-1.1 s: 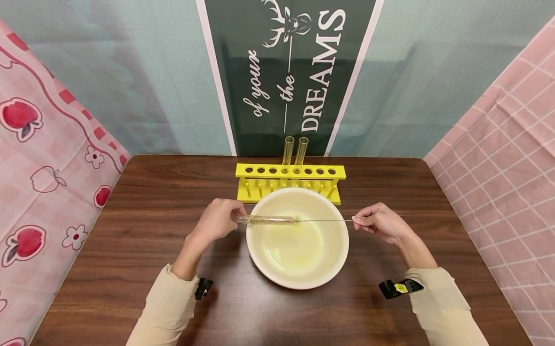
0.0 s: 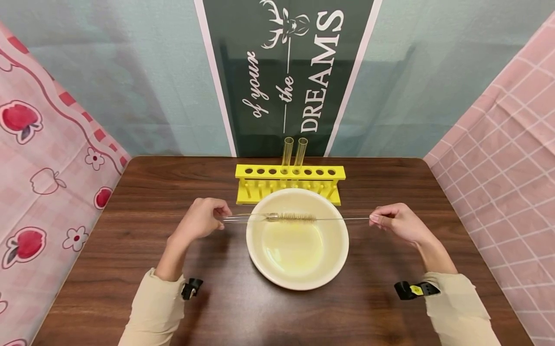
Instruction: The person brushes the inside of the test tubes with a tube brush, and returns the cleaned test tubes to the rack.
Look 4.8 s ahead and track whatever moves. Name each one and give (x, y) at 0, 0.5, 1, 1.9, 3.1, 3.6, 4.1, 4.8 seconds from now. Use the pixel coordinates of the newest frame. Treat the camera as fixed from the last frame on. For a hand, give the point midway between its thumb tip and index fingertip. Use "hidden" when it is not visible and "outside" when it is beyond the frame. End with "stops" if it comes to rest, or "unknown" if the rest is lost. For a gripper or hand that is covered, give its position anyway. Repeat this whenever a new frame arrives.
clear glass test tube: (236, 218) (220, 218) (222, 219) (231, 219) (234, 219) (244, 219) (249, 217) (264, 221)
wire-handled tube brush: (323, 218) (336, 220) (333, 223) (328, 220) (326, 222) (319, 222) (303, 219) (289, 222)
left hand: (229, 224) (212, 223) (217, 226) (225, 225) (227, 224) (236, 221) (241, 219) (258, 222)
right hand: (379, 223) (394, 222) (388, 225) (387, 225) (383, 227) (374, 225) (359, 222) (339, 228)

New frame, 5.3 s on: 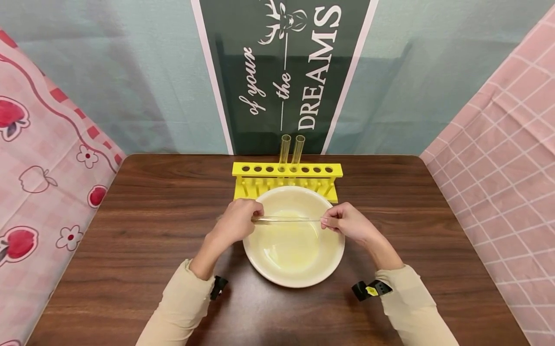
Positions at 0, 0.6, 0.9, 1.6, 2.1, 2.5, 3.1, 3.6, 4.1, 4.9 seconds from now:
wire-handled tube brush: (277, 220) (278, 219) (278, 218) (275, 223) (278, 222) (281, 222) (283, 223) (286, 222) (287, 220) (292, 219)
right hand: (328, 226) (329, 223) (329, 223) (324, 230) (326, 226) (330, 224) (334, 225) (338, 228) (339, 226) (347, 223)

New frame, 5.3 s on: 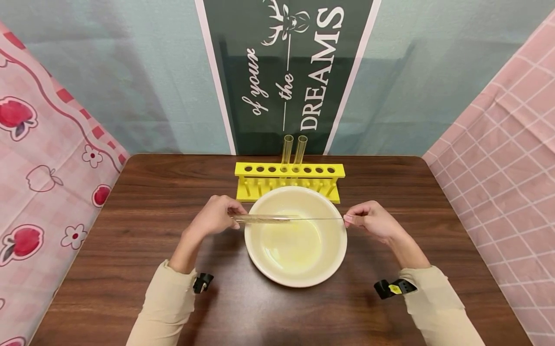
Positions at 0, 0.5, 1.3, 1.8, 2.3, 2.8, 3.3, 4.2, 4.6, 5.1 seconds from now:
clear glass test tube: (254, 218) (248, 220) (242, 220) (233, 221) (219, 221) (219, 219) (225, 220) (230, 220) (239, 220) (247, 221)
wire-handled tube brush: (295, 219) (297, 221) (303, 220) (311, 221) (325, 220) (329, 224) (328, 220) (323, 223) (315, 223) (301, 222)
left hand: (246, 224) (239, 226) (231, 228) (223, 227) (208, 227) (209, 226) (215, 226) (220, 225) (229, 225) (235, 225)
right hand: (350, 222) (353, 224) (361, 224) (368, 226) (381, 226) (386, 228) (388, 226) (381, 228) (373, 227) (357, 226)

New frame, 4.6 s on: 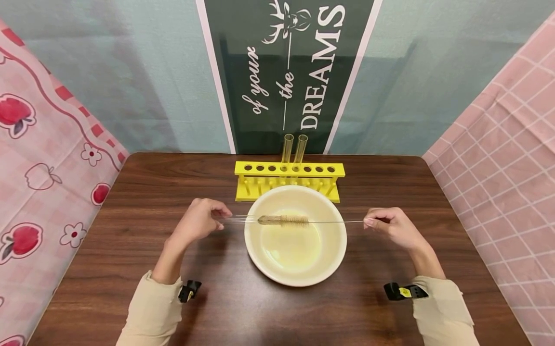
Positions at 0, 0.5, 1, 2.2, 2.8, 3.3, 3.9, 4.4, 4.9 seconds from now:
clear glass test tube: (238, 219) (247, 221) (259, 223) (270, 223) stops
wire-handled tube brush: (315, 222) (301, 221) (289, 225) (280, 223) (280, 222) (279, 225) (283, 224) stops
left hand: (229, 224) (235, 224) (252, 229) (259, 225) (260, 225) (259, 230) stops
right hand: (373, 227) (358, 226) (341, 229) (333, 227) (332, 224) (329, 226) (333, 226) stops

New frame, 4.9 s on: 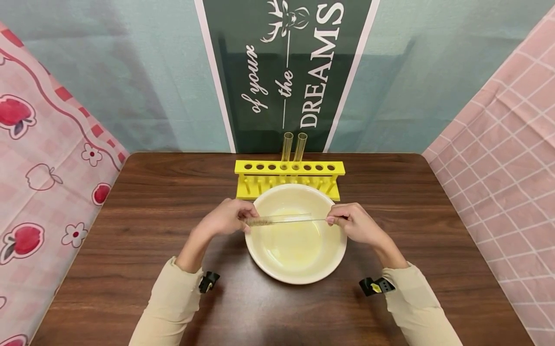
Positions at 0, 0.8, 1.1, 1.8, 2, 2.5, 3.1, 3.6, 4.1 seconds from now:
clear glass test tube: (270, 220) (272, 222) (273, 222) (267, 221) (266, 221) (259, 221) (252, 222) stops
wire-handled tube brush: (284, 222) (284, 224) (286, 224) (290, 221) (291, 221) (293, 221) (295, 222) (301, 222) (303, 224)
left hand: (256, 228) (259, 229) (261, 229) (253, 229) (252, 229) (246, 229) (241, 228) (237, 229) (233, 230)
right hand: (335, 224) (334, 230) (338, 227) (341, 223) (344, 223) (353, 225) (354, 224) (361, 226) (361, 228)

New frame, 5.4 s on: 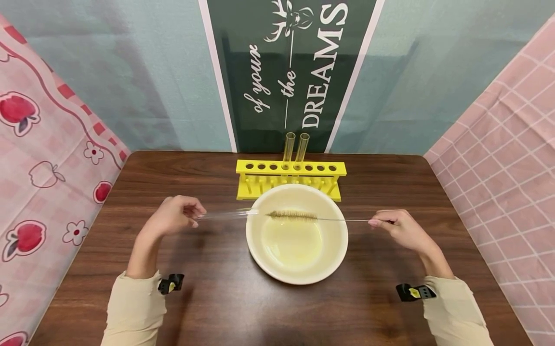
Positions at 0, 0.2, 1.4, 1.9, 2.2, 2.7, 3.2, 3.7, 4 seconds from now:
clear glass test tube: (220, 214) (216, 209) (234, 159) (242, 136) (244, 128) (247, 132) (248, 149) (248, 154) (251, 159)
left hand: (203, 221) (199, 218) (228, 181) (244, 157) (249, 150) (252, 148) (254, 160) (253, 166) (254, 166)

